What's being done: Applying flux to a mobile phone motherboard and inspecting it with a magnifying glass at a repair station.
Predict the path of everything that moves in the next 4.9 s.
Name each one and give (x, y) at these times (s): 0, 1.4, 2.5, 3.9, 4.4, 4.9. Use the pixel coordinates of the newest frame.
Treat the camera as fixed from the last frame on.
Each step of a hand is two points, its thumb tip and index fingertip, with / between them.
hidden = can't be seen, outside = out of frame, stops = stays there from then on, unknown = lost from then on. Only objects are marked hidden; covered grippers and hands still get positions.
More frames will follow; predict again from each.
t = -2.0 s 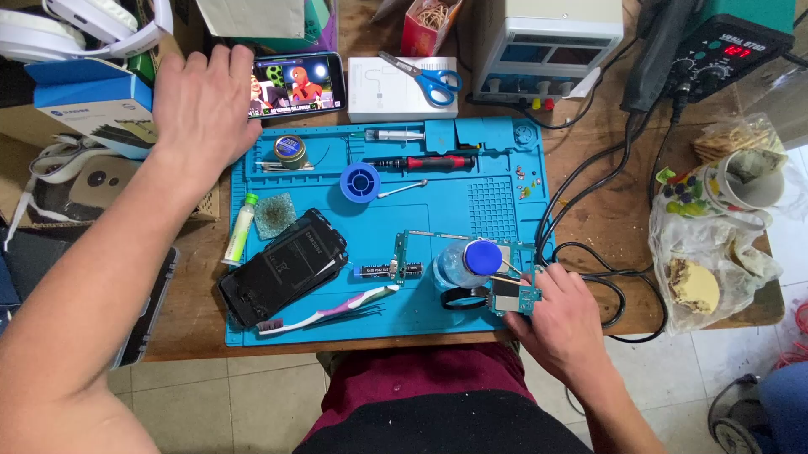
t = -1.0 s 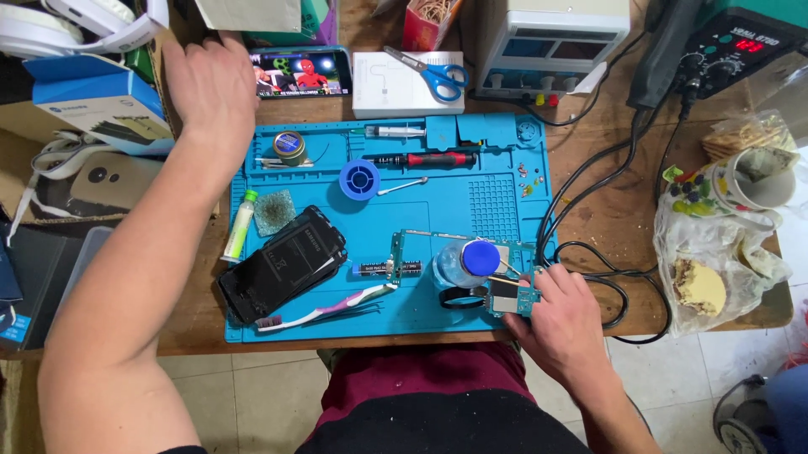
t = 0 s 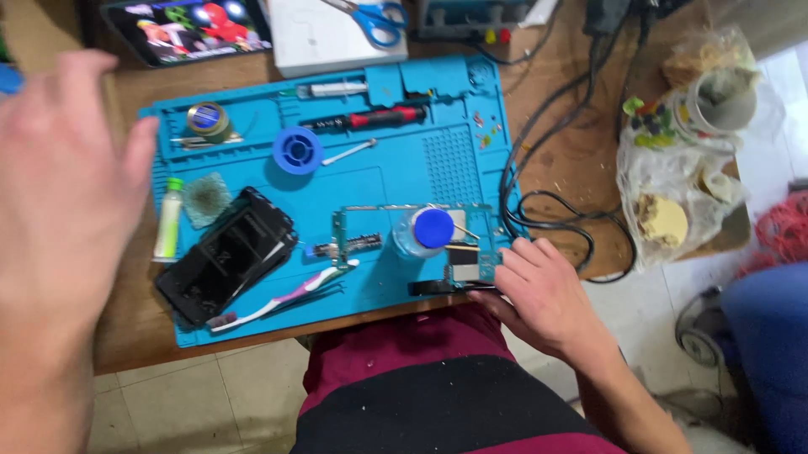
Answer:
black magnifying glass: (439, 288) (481, 280) (606, 290) (475, 275) (479, 276) (486, 300)
left hand: (151, 121)/(106, 67) (422, 321)/(387, 318) (408, 307)/(381, 312) (406, 306)/(381, 311) (406, 305)/(380, 314) (365, 330)/(348, 321)
right hand: (469, 290)/(511, 295) (532, 319)/(535, 294) (662, 336)/(677, 309) (536, 331)/(560, 313) (536, 330)/(557, 315) (537, 320)/(543, 300)

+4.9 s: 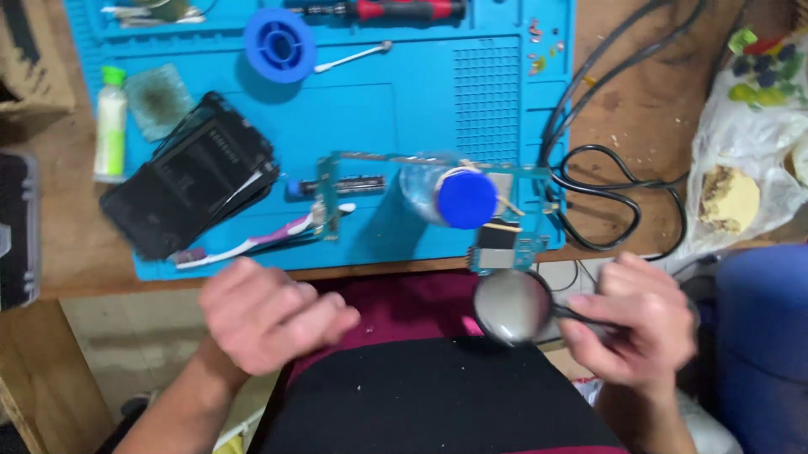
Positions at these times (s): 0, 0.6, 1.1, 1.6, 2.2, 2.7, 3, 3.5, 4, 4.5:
black magnifying glass: (515, 306) (407, 251) stops
flux syringe with green and white label: (111, 132) (111, 132) (111, 132) (80, 135) (430, 376) (484, 336) (492, 334) (497, 319) (547, 329) (550, 334)
green syringe cap: (114, 77) (114, 77) (114, 77) (84, 79) (343, 371) (386, 335) (394, 332) (406, 330) (329, 330) (364, 364)
left hand: (355, 311)/(335, 299) (333, 372)/(329, 321) (106, 154)/(61, 141) (66, 143)/outside outside/(309, 353) outside/(373, 379) (396, 420)/(385, 360) (406, 414)/(394, 327) outside/(331, 337) outside/(385, 351)
right hand: (564, 321)/(577, 299) (457, 261)/(458, 246) (450, 252)/(453, 238) (526, 423)/(512, 391) outside/(427, 380) (482, 382)/(499, 324) (503, 394)/(518, 319) (509, 384)/(520, 315) (556, 382)/(590, 329) (583, 382)/(571, 311)

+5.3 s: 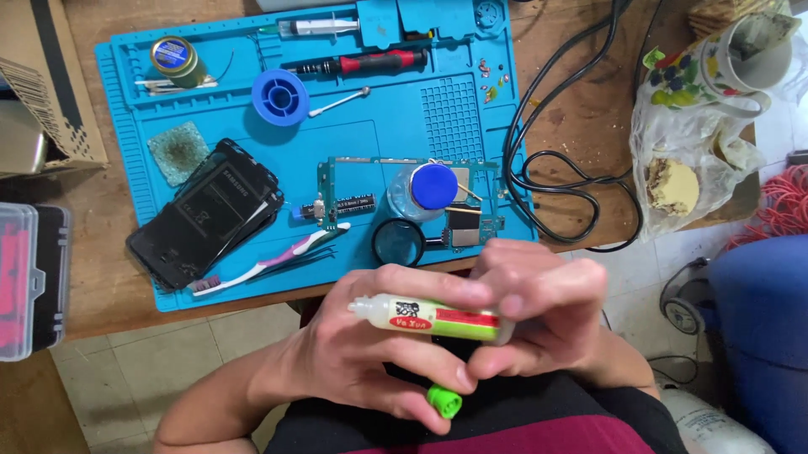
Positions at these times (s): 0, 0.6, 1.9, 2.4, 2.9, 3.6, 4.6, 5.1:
black magnifying glass: (400, 243) (400, 243) (618, 453) (513, 394) (523, 402) stops
flux syringe with green and white label: (432, 318) (135, 282) (324, 280) (379, 256) (376, 314) (422, 350) (434, 350) (435, 346)
green syringe cap: (444, 401) (181, 375) (337, 385) (413, 353) (440, 418) (466, 453) (476, 447) (477, 440)
left hand: (437, 423)/(459, 379) (198, 397)/(210, 341) (329, 441)/(363, 340) (433, 387)/(421, 322) (466, 437)/(434, 389) outside/(463, 429) (486, 443)/(475, 421) (495, 446)/(477, 423)
right hand: (484, 367)/(516, 308) (434, 367)/(428, 352) (513, 399)/(562, 392) (461, 350)/(510, 338) (496, 387)/(493, 338) (461, 353)/(477, 326) (465, 334)/(493, 328) (467, 345)/(498, 334)

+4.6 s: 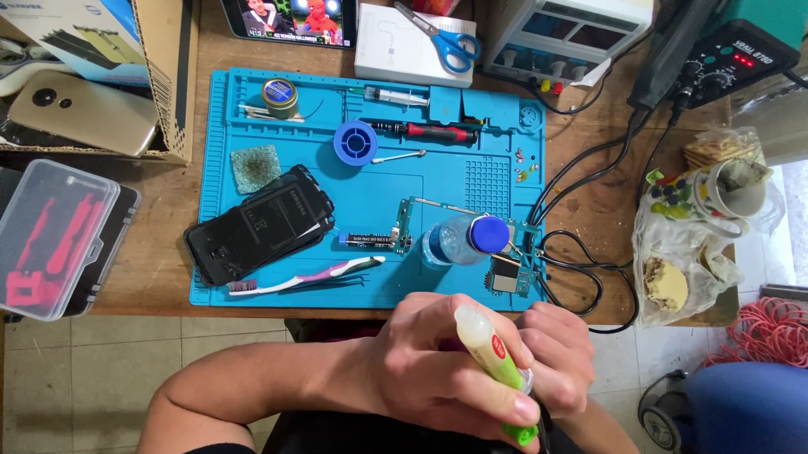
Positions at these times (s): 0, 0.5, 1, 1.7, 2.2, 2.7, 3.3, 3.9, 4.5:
black magnifying glass: (545, 431) (544, 428) (543, 429) (537, 422) (533, 419) (530, 417) (541, 408) (515, 307) (501, 291)
flux syringe with green and white label: (492, 351) (490, 350) (489, 351) (483, 348) (482, 344) (476, 342) (459, 320) (423, 309) (443, 296)
green syringe cap: (523, 434) (520, 432) (520, 431) (515, 427) (511, 421) (507, 421) (496, 403) (466, 379) (483, 361)
left hand: (527, 437)/(527, 407) (531, 445)/(528, 411) (529, 444)/(526, 409) (521, 437)/(520, 404) (522, 435)/(516, 399) (517, 436)/(509, 404) (512, 411)/(502, 375) (477, 390)/(469, 350) (493, 373)/(488, 338)
right hand: (501, 356)/(517, 361) (505, 364)/(523, 367) (499, 355)/(514, 361) (496, 358)/(510, 359) (489, 349)/(514, 359) (484, 350)/(508, 357) (509, 393)/(509, 349) (508, 288)/(527, 277) (519, 303)/(516, 260)

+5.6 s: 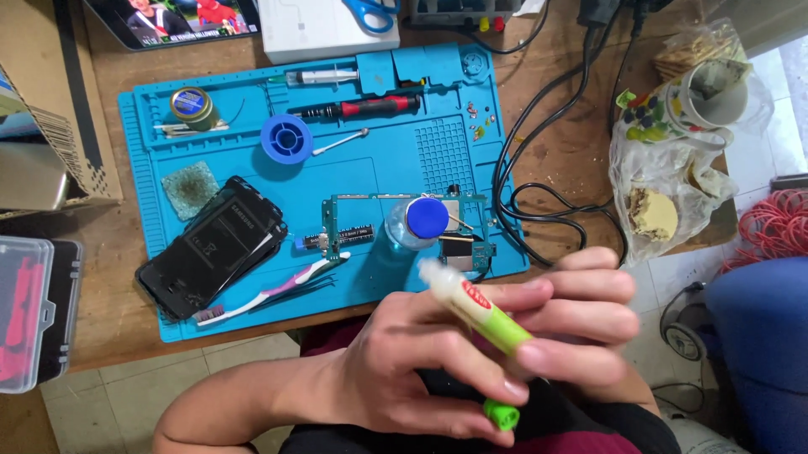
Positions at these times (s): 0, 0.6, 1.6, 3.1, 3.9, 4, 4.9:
flux syringe with green and white label: (480, 311) (587, 288) (505, 280) (498, 288) (528, 324) (522, 323) (508, 332)
green syringe cap: (502, 415) (421, 328) (414, 296) (416, 297) (403, 330) (408, 329) (415, 329)
left hand: (499, 439)/(510, 394) (435, 346)/(426, 315) (423, 313)/(416, 284) (423, 315)/(415, 285) (415, 354)/(405, 305) (424, 351)/(410, 301) (428, 344)/(419, 300)
right hand: (519, 346)/(531, 343) (609, 327)/(636, 282) (529, 316)/(542, 264) (519, 325)/(534, 277) (569, 348)/(581, 299) (565, 343)/(576, 299) (557, 361)/(561, 310)

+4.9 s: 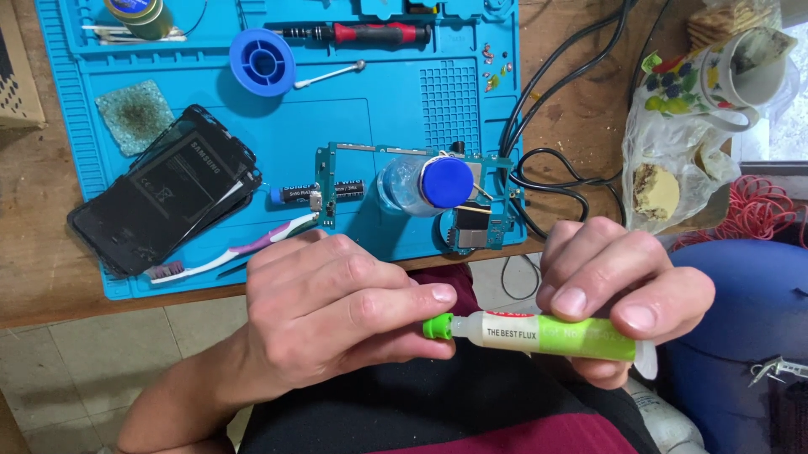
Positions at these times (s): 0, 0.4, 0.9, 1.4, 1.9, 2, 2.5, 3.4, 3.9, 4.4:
flux syringe with green and white label: (549, 335) (545, 338) (556, 340) (486, 428) (421, 393) (393, 386) (286, 345) (239, 343) (197, 373) (198, 374)
green syringe cap: (438, 327) (442, 324) (456, 332) (379, 400) (341, 317) (314, 316) (217, 264) (187, 250) (123, 284) (143, 287)
left hand: (451, 344)/(445, 292) (453, 339)/(450, 295) (470, 347)/(462, 305) (384, 432)/(390, 367) (246, 351)/(232, 337) (252, 363)/(239, 348) (319, 417)/outside (295, 388)/outside (273, 397)/outside (276, 386)/outside
right hand: (604, 373)/(628, 321) (582, 375)/(612, 326) (588, 378)/(604, 320) outside/(558, 405) outside/(466, 449) outside/(430, 447) (335, 412)/(312, 402) (313, 424)/(271, 373) outside/(215, 402) outside/(227, 391)

